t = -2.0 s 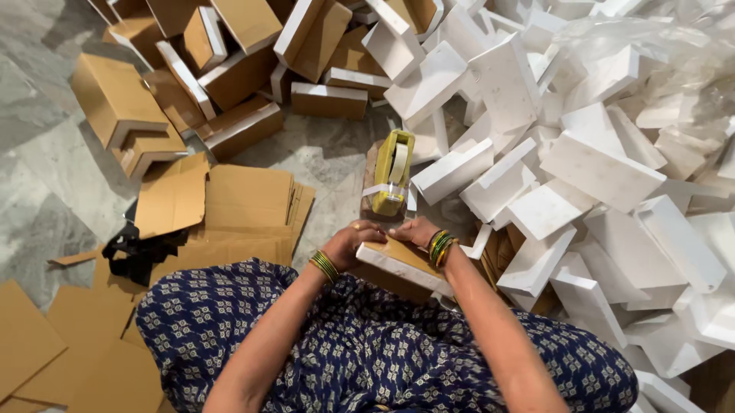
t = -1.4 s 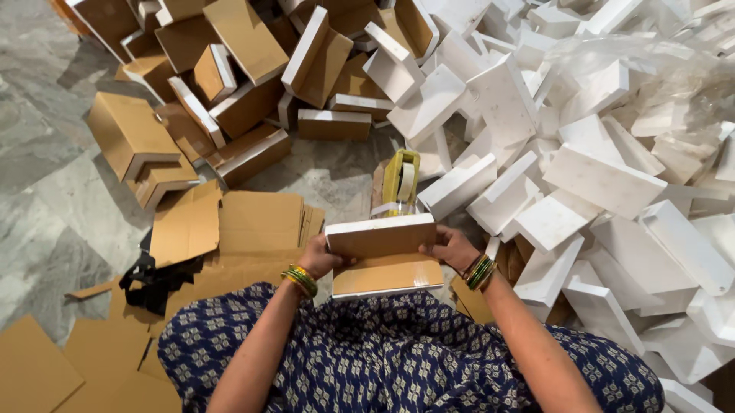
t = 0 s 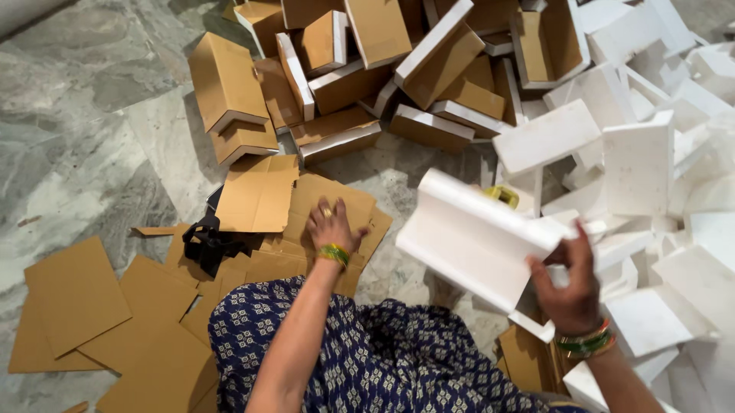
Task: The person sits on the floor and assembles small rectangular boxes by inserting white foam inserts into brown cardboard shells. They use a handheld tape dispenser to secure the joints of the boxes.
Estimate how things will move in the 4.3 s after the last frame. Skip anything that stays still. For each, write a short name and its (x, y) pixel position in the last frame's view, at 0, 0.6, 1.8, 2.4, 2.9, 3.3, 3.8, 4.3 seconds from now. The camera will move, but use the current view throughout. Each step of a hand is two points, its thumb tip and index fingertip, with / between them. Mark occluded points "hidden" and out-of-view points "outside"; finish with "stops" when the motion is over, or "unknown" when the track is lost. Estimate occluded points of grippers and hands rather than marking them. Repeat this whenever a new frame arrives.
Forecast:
white L-shaped foam insert: (480, 241) (472, 360) (507, 406) outside outside outside outside (430, 376)
brown creased cardboard sheet: (325, 212) (332, 244) (238, 162) (346, 279) (412, 334) (472, 334) (551, 309) (534, 328)
brown creased cardboard sheet: hidden hidden hidden hidden (391, 324) (361, 274) (326, 256) (326, 256)
left hand: (369, 232)/(337, 193) (322, 195)/(314, 191) (182, 223)/(182, 211) (341, 195)/(350, 205) (408, 224)/(417, 231) (315, 182)/(307, 194) (328, 196)/(294, 183) (401, 295)/(388, 274)
right hand: (531, 259)/(574, 223) (502, 351)/(518, 321) (529, 353)/(554, 341) (473, 312)/(467, 276) (438, 311)/(430, 277) (512, 311)/(511, 299) (579, 325)/(585, 314) (547, 326)/(549, 304)

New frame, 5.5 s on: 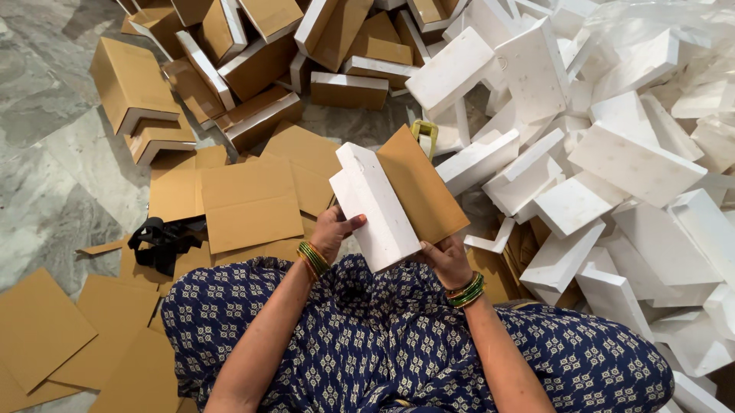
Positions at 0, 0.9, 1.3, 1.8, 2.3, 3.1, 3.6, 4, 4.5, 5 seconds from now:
white L-shaped foam insert: (373, 206) (385, 220) (397, 230) (394, 227) (393, 227) (382, 234) (372, 236) (372, 232) (372, 236) (391, 245)
brown creased cardboard sheet: (423, 186) (394, 186) (413, 216) hidden hidden hidden hidden hidden hidden hidden
small brown cardboard sheet: (38, 329) (38, 329) (38, 329) (38, 329) (38, 329) (38, 329) (38, 329) (38, 329) outside (341, 207)
left hand: (364, 217)/(360, 209) (358, 222)/(354, 198) (382, 235)/(370, 214) (378, 231)/(376, 215) (381, 243)/(369, 226) (271, 211)/(255, 193) (85, 282)/(51, 301) (130, 213)/(91, 222) outside (321, 217)/(307, 196)
right hand: (421, 243)/(418, 233) (424, 237)/(427, 228) (430, 244)/(438, 225) (413, 244)/(421, 226) (418, 246)/(424, 231) (423, 240)/(428, 224) (421, 240)/(427, 224) (424, 234)/(430, 218) (423, 233)/(428, 218) (422, 241)/(425, 228)

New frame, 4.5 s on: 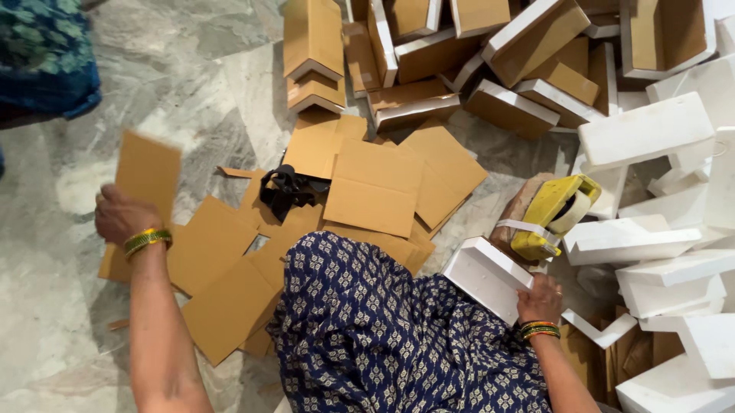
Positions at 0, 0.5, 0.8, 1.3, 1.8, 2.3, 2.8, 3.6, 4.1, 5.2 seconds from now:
small brown cardboard sheet: (146, 184) (465, 231) (471, 296) (475, 291) (474, 289) (475, 286) (471, 289) (471, 294) (475, 299) (473, 290)
left hand: (138, 190)/(133, 189) (444, 232)/(438, 205) (474, 285)/(482, 270) (474, 283)/(484, 263) (447, 276)/(481, 224) (472, 263)/(480, 239) (463, 263)/(470, 251) (475, 252)/(472, 247) (491, 294)/(503, 275) (493, 294)/(497, 264)
right hand: (519, 289)/(533, 278) (513, 296)/(523, 285) (506, 293)/(514, 281) (502, 316)/(522, 283) (496, 306)/(528, 283) (503, 296)/(538, 285) (501, 297)/(517, 287) (490, 294)/(509, 285) (549, 265)/(547, 257) (511, 308)/(522, 306)

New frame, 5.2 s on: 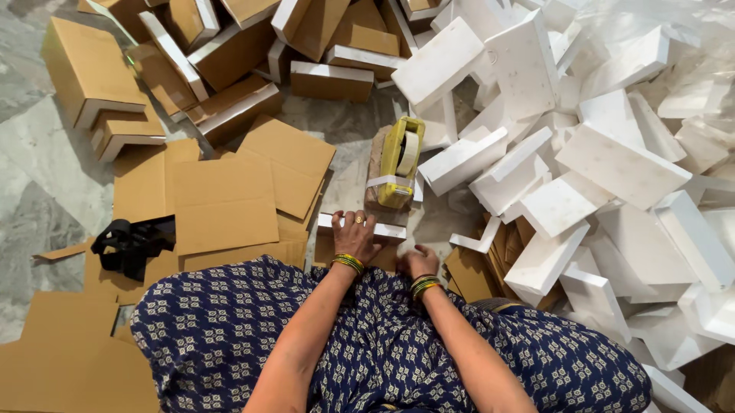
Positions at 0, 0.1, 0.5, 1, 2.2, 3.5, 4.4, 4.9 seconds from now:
white L-shaped foam insert: (363, 227) (364, 230) (363, 230) (365, 229) (404, 232) (394, 236) (385, 200) (362, 225)
small brown cardboard sheet: (362, 251) (363, 253) (361, 252) (363, 253) (397, 253) (396, 261) (377, 234) (354, 249)
left hand: (379, 246)/(369, 219) (379, 248)/(370, 222) (381, 243)/(372, 219) (384, 244)/(375, 221) (364, 235)/(372, 214) (371, 240)/(373, 216) (364, 233)/(356, 213) (384, 235)/(392, 221)
right hand: (405, 249)/(414, 242) (413, 232)/(416, 226) (388, 227)/(391, 225) (388, 245)/(391, 225) (378, 253)/(378, 249) (380, 222)/(397, 205) (395, 222)/(412, 212) (420, 194)/(418, 189)

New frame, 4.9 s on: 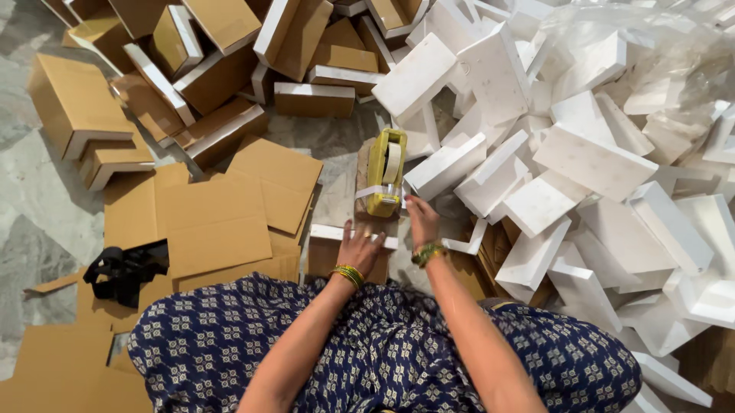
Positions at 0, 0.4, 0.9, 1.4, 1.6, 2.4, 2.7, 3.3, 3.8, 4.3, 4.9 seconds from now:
white L-shaped foam insert: (354, 236) (355, 234) (358, 235) (355, 237) (356, 236) (364, 237) (397, 237) (395, 239) (405, 245) (397, 240) (392, 250)
small brown cardboard sheet: (348, 260) (352, 258) (348, 256) (349, 261) (350, 260) (364, 263) (392, 260) (389, 265) (402, 267) (385, 262) (388, 273)
left hand: (376, 245)/(383, 231) (376, 244)/(378, 234) (392, 260)/(378, 228) (374, 242)/(376, 227) (373, 237)/(376, 227) (372, 240)/(378, 221) (364, 237)/(369, 219) (364, 243)/(369, 226) (368, 248)/(374, 226) (361, 247)/(369, 228) (367, 252)/(368, 237)
right hand: (409, 202)/(407, 197) (390, 231)/(394, 228) (387, 260)/(385, 257) (392, 232)/(393, 226) (385, 224)/(381, 222) (399, 252)/(394, 233) (421, 252)/(423, 234) (400, 208)/(402, 205) (373, 254)/(375, 253) (389, 240)/(396, 237) (374, 238)/(381, 237)

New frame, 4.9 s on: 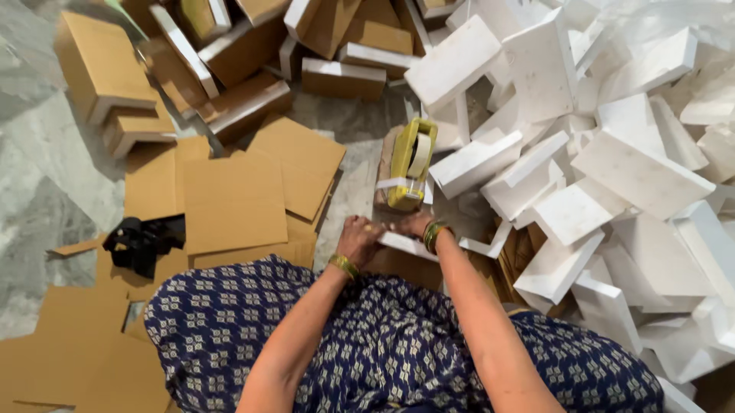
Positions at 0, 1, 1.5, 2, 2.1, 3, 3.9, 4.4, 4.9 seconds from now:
white L-shaped foam insert: (408, 244) (426, 277) hidden hidden hidden hidden hidden hidden hidden
small brown cardboard sheet: (402, 267) (408, 287) hidden hidden hidden hidden hidden hidden hidden
brown rectangular cardboard sheet: (78, 327) (78, 327) (78, 327) (78, 327) (78, 327) (80, 312) (317, 193) (351, 208) (270, 198)
white L-shaped foam insert: (475, 163) (475, 163) (475, 163) (475, 163) (475, 163) (475, 163) (475, 163) (470, 162) (447, 271)
left hand: (383, 245)/(384, 230) (388, 255)/(403, 242) (188, 68)/(157, 48) (123, 377)/(96, 405) (122, 393)/outside (48, 355)/(32, 371) (258, 185)/(264, 186) (313, 199)/(308, 210) (310, 191)/(328, 197)
right hand: (390, 230)/(397, 229) (429, 227)/(421, 228) (458, 248)/(453, 243) (444, 268)/(443, 253) (444, 271)/(443, 252) (434, 255)/(428, 239) (483, 229)/(475, 229) (484, 166)/(470, 153) (452, 269)/(467, 250)

